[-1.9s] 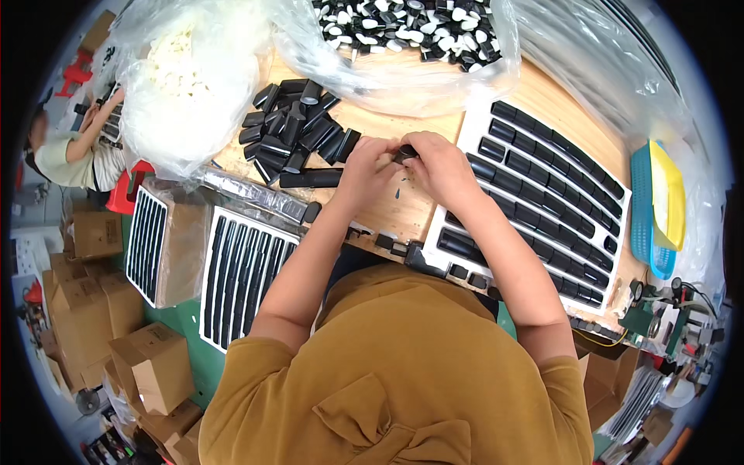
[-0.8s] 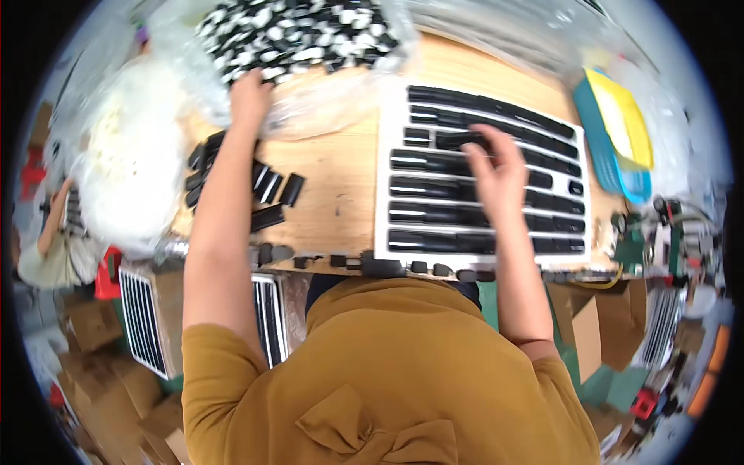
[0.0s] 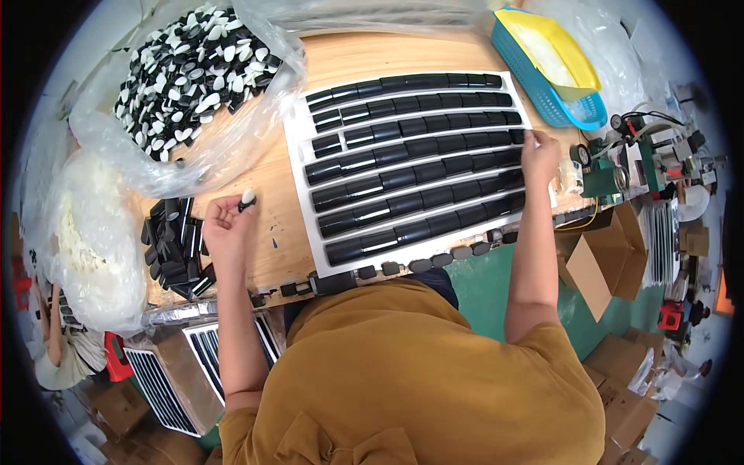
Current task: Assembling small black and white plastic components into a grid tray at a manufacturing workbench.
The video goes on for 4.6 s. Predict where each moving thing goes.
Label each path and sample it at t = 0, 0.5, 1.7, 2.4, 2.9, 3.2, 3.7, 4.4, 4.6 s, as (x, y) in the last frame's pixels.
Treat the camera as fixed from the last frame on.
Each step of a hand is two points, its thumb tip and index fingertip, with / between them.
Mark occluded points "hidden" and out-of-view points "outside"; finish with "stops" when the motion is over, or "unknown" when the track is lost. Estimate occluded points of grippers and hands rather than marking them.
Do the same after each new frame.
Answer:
black oval plastic tube: (516, 136) (520, 135) (257, 224) (513, 115) (526, 137) (512, 139) stops
black oval plastic tube: (327, 145) (327, 145) (327, 145) (327, 145) (327, 145) (327, 145) (331, 143) (276, 193) (268, 208)
small black and white insert: (246, 200) (264, 219) hidden hidden hidden hidden hidden hidden hidden
small black and white insert: hidden hidden hidden hidden (134, 172) (206, 189) (274, 215) stops
left hand: (249, 209)/(239, 196) (266, 228)/(259, 215) (188, 178)/(191, 168) (173, 160)/(171, 156) (148, 167)/(129, 164) (219, 200)/(206, 190) (277, 224)/(268, 211) (284, 221)/(273, 208) (285, 219)/(272, 207)
right hand: (523, 132)/(529, 132) (517, 133)/(533, 133) (279, 224)/(259, 214) (508, 118)/(526, 115) (521, 137)/(531, 133) (451, 117)/(458, 111) (337, 146)/(338, 130) (287, 198)/(282, 182) (278, 216)/(267, 203)

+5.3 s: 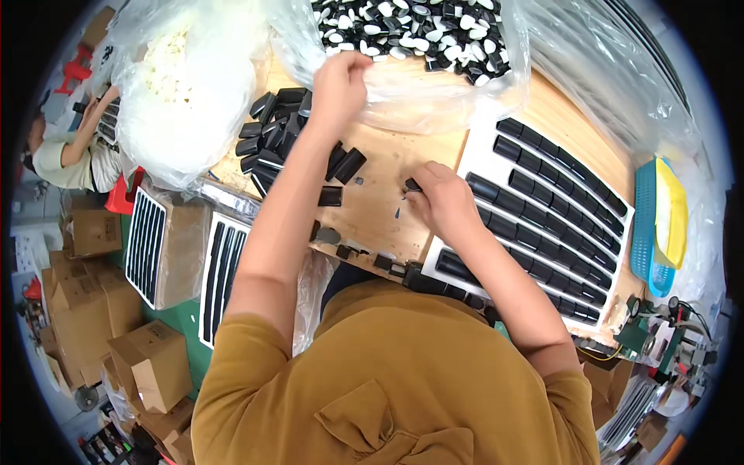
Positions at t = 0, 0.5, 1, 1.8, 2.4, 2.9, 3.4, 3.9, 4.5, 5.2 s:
black oval plastic tube: (413, 185) (409, 183) (485, 157) (488, 164) stops
black oval plastic tube: (522, 183) (522, 183) (522, 183) (522, 183) (520, 179) (522, 180) (430, 179) (408, 184) (412, 186) (523, 176)
small black and white insert: hidden hidden (383, 168) (402, 186) (404, 186) (406, 185) (409, 187) hidden hidden hidden
left hand: (360, 71)/(367, 64) (378, 45)/(359, 52) (389, 172)/(389, 159) (404, 194)/(405, 181) (404, 195)/(406, 179) (403, 196)/(408, 178) (406, 194)/(408, 180) (406, 194)/(404, 179) (378, 104)/(383, 96) (404, 93)/(403, 78)
right hand: (412, 196)/(416, 184) (407, 192)/(412, 181) (484, 160)/(492, 153) (520, 168)/(525, 152) (521, 185)/(529, 177) (523, 188)/(534, 176) (432, 189)/(435, 171) (414, 194)/(411, 178) (414, 197)/(413, 182) (522, 172)/(539, 175)

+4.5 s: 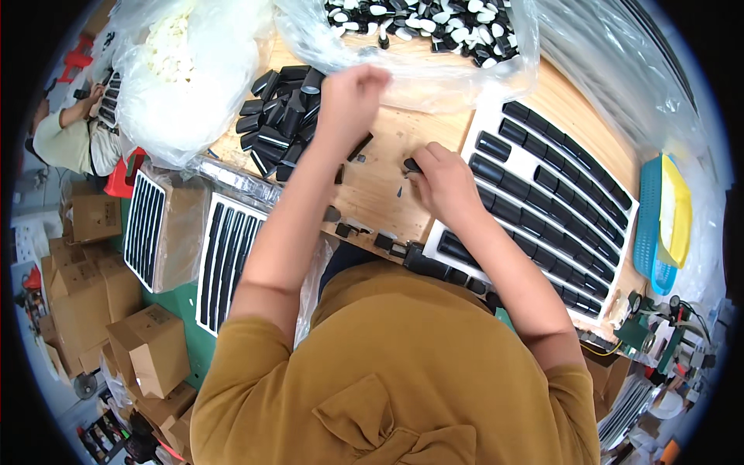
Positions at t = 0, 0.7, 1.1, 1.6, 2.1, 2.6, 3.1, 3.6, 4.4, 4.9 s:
black oval plastic tube: (413, 165) (527, 160) (519, 161) stops
black oval plastic tube: (546, 179) hidden hidden (547, 178) (555, 176) (428, 166) (418, 172) (410, 164) (352, 132) (352, 132)
small black and white insert: hidden (403, 68) (405, 165) (410, 167) (410, 167) (410, 171) hidden hidden hidden hidden
left hand: (379, 83)/(385, 76) (407, 73)/(406, 58) (406, 169)/(407, 154) (409, 175)/(411, 163) (408, 175)/(408, 161) (414, 181)/(412, 163) (410, 176)/(412, 154) (360, 53)/(365, 48) (408, 173)/(408, 159) (416, 178)/(414, 165)
right hand: (415, 177)/(415, 162) (526, 156)/(543, 160) (547, 162)/(553, 158) (539, 180)/(550, 172) (544, 184)/(555, 174) (429, 178)/(428, 160) (422, 182)/(421, 168) (402, 173)/(411, 160) (564, 176)/(573, 190) (553, 172)/(568, 175)

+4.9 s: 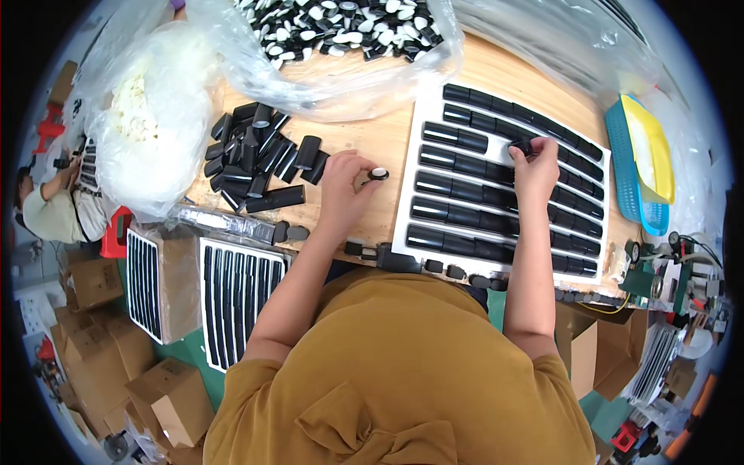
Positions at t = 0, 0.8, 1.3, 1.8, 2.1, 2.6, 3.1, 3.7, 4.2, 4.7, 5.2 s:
black oval plastic tube: (522, 146) (366, 174) (387, 168) (506, 149) (506, 147) (501, 151) stops
black oval plastic tube: (548, 168) (548, 168) (548, 168) (548, 168) (548, 168) (536, 164) (537, 159) (377, 165) (375, 168) (376, 169) (545, 160)
small black and white insert: hidden hidden hidden hidden (335, 65) (326, 68) (370, 153) hidden hidden hidden hidden
left hand: (377, 182)/(371, 169) (372, 183)/(367, 168) (321, 61)/(329, 47) (324, 66)/(329, 61) (329, 69)/(333, 59) (325, 70)/(322, 64) (361, 156)/(364, 147) (372, 176)/(369, 163) (365, 177)/(368, 160) (340, 47)/(350, 30) (313, 73)/(315, 61)
right hand: (512, 145)/(528, 144) (380, 182)/(371, 168) (395, 174)/(391, 154) (507, 145)/(524, 153) (506, 140)/(520, 152) (545, 159)/(555, 167) (532, 157)/(555, 156) (384, 174)/(376, 157) (384, 178)/(375, 161) (378, 180)/(372, 162) (542, 156)/(555, 163)

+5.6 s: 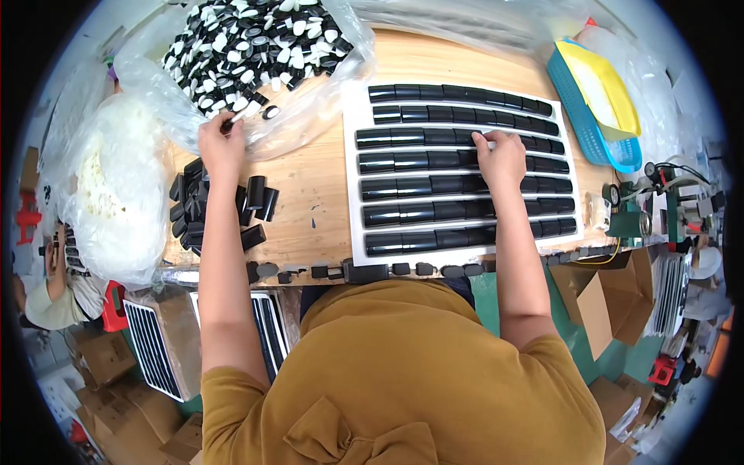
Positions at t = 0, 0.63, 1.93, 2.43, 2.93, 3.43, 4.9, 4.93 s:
black oval plastic tube: (512, 141) (508, 141) (314, 197) (424, 125) (496, 137) stops
black oval plastic tube: (534, 144) (534, 144) (534, 144) (534, 144) (530, 144) (526, 144) (309, 187) (309, 187)
small black and white insert: (230, 123) (315, 191) hidden hidden hidden hidden hidden hidden
small black and white insert: hidden hidden hidden (249, 111) (303, 177) (307, 187) hidden hidden
left hand: (239, 124)/(230, 118) (320, 196)/(315, 187) (296, 183)/(293, 160) (255, 115)/(251, 108) (306, 180)/(300, 173) (310, 195)/(305, 183) (316, 198)/(304, 174) (315, 199)/(303, 173)
right hand: (479, 133)/(493, 138) (504, 139)/(521, 136) (323, 202)/(309, 190) (422, 136)/(429, 121) (501, 133)/(513, 138) (527, 143)/(539, 142) (320, 192)/(309, 183) (319, 192)/(309, 183)

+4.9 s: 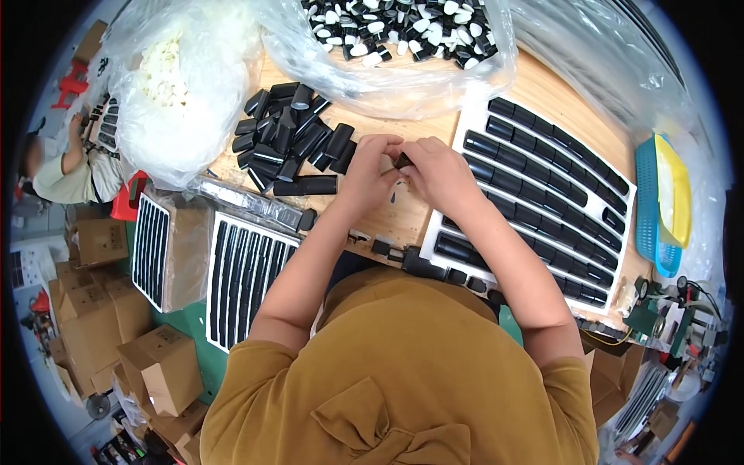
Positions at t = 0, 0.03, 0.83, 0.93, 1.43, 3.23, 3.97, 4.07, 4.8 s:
black oval plastic tube: (402, 160) (402, 160) (572, 175) (601, 201) (592, 206) stops
black oval plastic tube: (609, 217) (609, 217) (609, 217) hidden hidden (404, 168) (552, 158) (605, 199) (603, 213)
small black and white insert: hidden hidden hidden (363, 49) (392, 138) hidden hidden hidden hidden
small black and white insert: hidden hidden hidden hidden hidden hidden (361, 69) (356, 67) (386, 143)
left hand: (401, 174)/(401, 146) (399, 174)/(401, 144) (367, 59)/(363, 56) (368, 56)/(358, 51) (387, 146)/(386, 134) (394, 170)/(396, 152) (361, 71)/(365, 58) (359, 73)/(358, 57) (388, 157)/(386, 141)
right hand: (411, 171)/(406, 157) (411, 170)/(405, 157) (561, 173)/(578, 174) (597, 195)/(610, 204) (602, 208)/(610, 209) (412, 174)/(403, 156) (550, 165)/(563, 157) (606, 198)/(616, 206) (620, 221)/(627, 224)

